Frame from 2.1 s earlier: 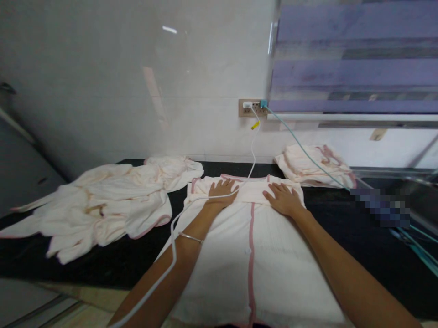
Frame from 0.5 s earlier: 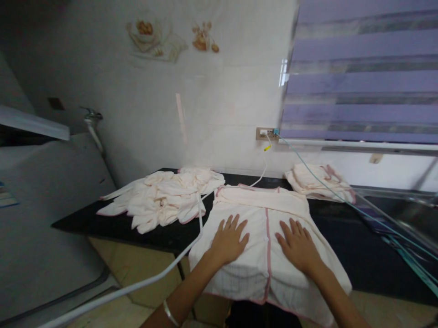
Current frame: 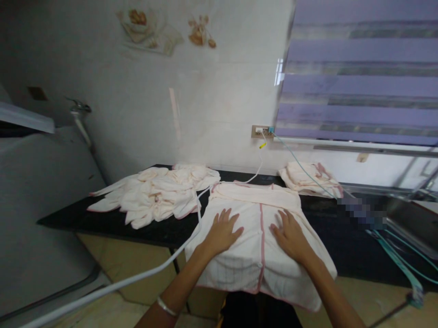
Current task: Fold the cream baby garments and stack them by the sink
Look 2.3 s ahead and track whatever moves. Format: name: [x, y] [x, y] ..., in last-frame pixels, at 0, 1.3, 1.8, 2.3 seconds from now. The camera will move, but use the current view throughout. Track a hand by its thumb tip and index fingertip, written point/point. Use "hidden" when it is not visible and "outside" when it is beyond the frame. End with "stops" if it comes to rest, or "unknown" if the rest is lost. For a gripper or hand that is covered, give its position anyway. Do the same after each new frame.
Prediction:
cream baby shirt with pink trim: [259, 235] [258, 237] [257, 247] [255, 259]
left hand: [241, 228]/[238, 216] [212, 278]/[209, 278] unknown

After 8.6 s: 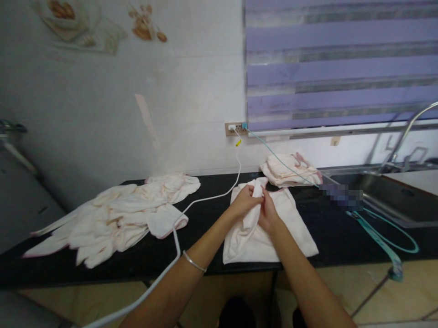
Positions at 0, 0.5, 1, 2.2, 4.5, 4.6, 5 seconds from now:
cream baby shirt with pink trim: [268, 228] [276, 227] [281, 224] [278, 228] [246, 250] [245, 246] [238, 249]
left hand: [264, 200]/[259, 192] [297, 210]/[296, 199] [298, 223]/[296, 210] [270, 209]/[267, 196] [213, 234]/[214, 236] unknown
right hand: [256, 186]/[245, 192] [277, 184]/[280, 188] [287, 189]/[289, 186] [279, 210]/[274, 198] [261, 214]/[267, 207] [259, 211]/[266, 205] [247, 221]/[253, 217]

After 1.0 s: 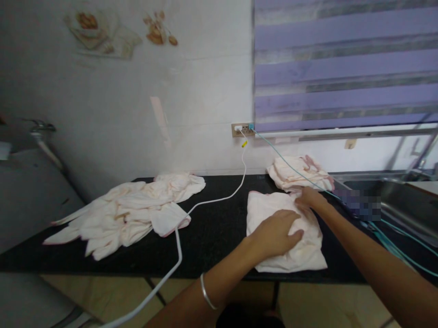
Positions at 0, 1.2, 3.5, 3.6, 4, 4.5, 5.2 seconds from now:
cream baby shirt with pink trim: [285, 231] [281, 237] [242, 262] [244, 254] [234, 256] [232, 247] [237, 253]
left hand: [303, 233]/[302, 218] [274, 216]/[271, 201] [212, 238]/[213, 240] unknown
right hand: [293, 194]/[296, 192] [283, 217]/[279, 203] [264, 220]/[270, 213] [262, 217]/[270, 210] [249, 226]/[255, 222] [258, 221]/[259, 218] [258, 224]/[262, 220]

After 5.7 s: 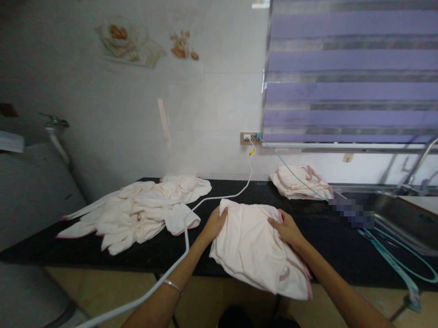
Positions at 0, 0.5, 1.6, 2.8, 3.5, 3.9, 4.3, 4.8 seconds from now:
cream baby shirt with pink trim: [256, 246] [280, 208] [301, 178] [298, 175] stops
left hand: [230, 207]/[232, 205] [256, 183]/[257, 184] [277, 170]/[275, 173] [246, 201]/[246, 205] [246, 207]/[246, 209] stops
right hand: [269, 219]/[270, 215] [288, 191]/[287, 187] [309, 163]/[315, 164] [247, 205]/[247, 208] stops

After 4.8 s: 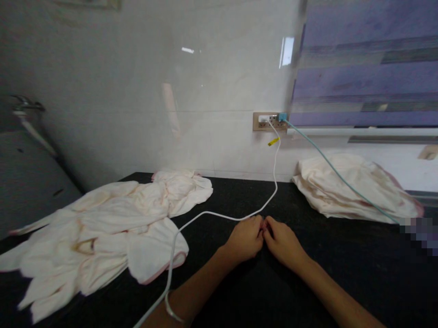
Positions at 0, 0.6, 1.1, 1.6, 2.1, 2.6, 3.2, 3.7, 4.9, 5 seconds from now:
cream baby garment with pink cuffs: [182, 190] [182, 190] [182, 190] [182, 190] [182, 190] [182, 190] [182, 190] [183, 192] [214, 209] [214, 210]
left hand: [261, 231]/[261, 234] [260, 231]/[262, 234] [261, 230]/[262, 233] [261, 231]/[261, 233] [260, 231]/[261, 232] [261, 230]/[262, 232] [264, 221]/[263, 227] [208, 204]/[202, 201] [270, 225]/[269, 231] [270, 225]/[267, 229]
right hand: [266, 230]/[265, 234] [266, 230]/[265, 233] [266, 229]/[265, 233] [266, 229]/[265, 232] [266, 229]/[266, 232] [267, 229]/[265, 231] [266, 229]/[264, 227] [267, 234]/[263, 233] [261, 232]/[257, 220] [262, 229]/[258, 221]

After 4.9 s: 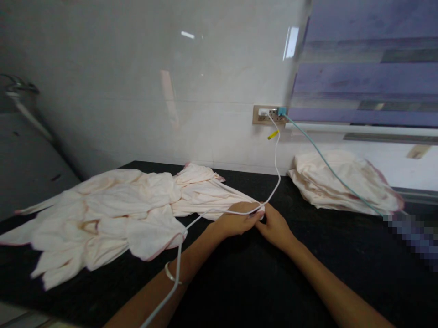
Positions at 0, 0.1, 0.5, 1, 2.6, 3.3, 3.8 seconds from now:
cream baby garment with pink cuffs: [212, 198] [212, 198] [216, 200] [234, 198] [242, 203] [244, 206] [269, 227]
left hand: [263, 213]/[263, 218] [263, 212]/[261, 217] [239, 196]/[233, 196] [214, 188]/[203, 186] unknown
right hand: [255, 219]/[252, 209] [256, 217]/[252, 210] [263, 209]/[259, 214] [286, 199]/[281, 200] [292, 198]/[288, 197] [252, 222]/[256, 195] [273, 211]/[269, 192]

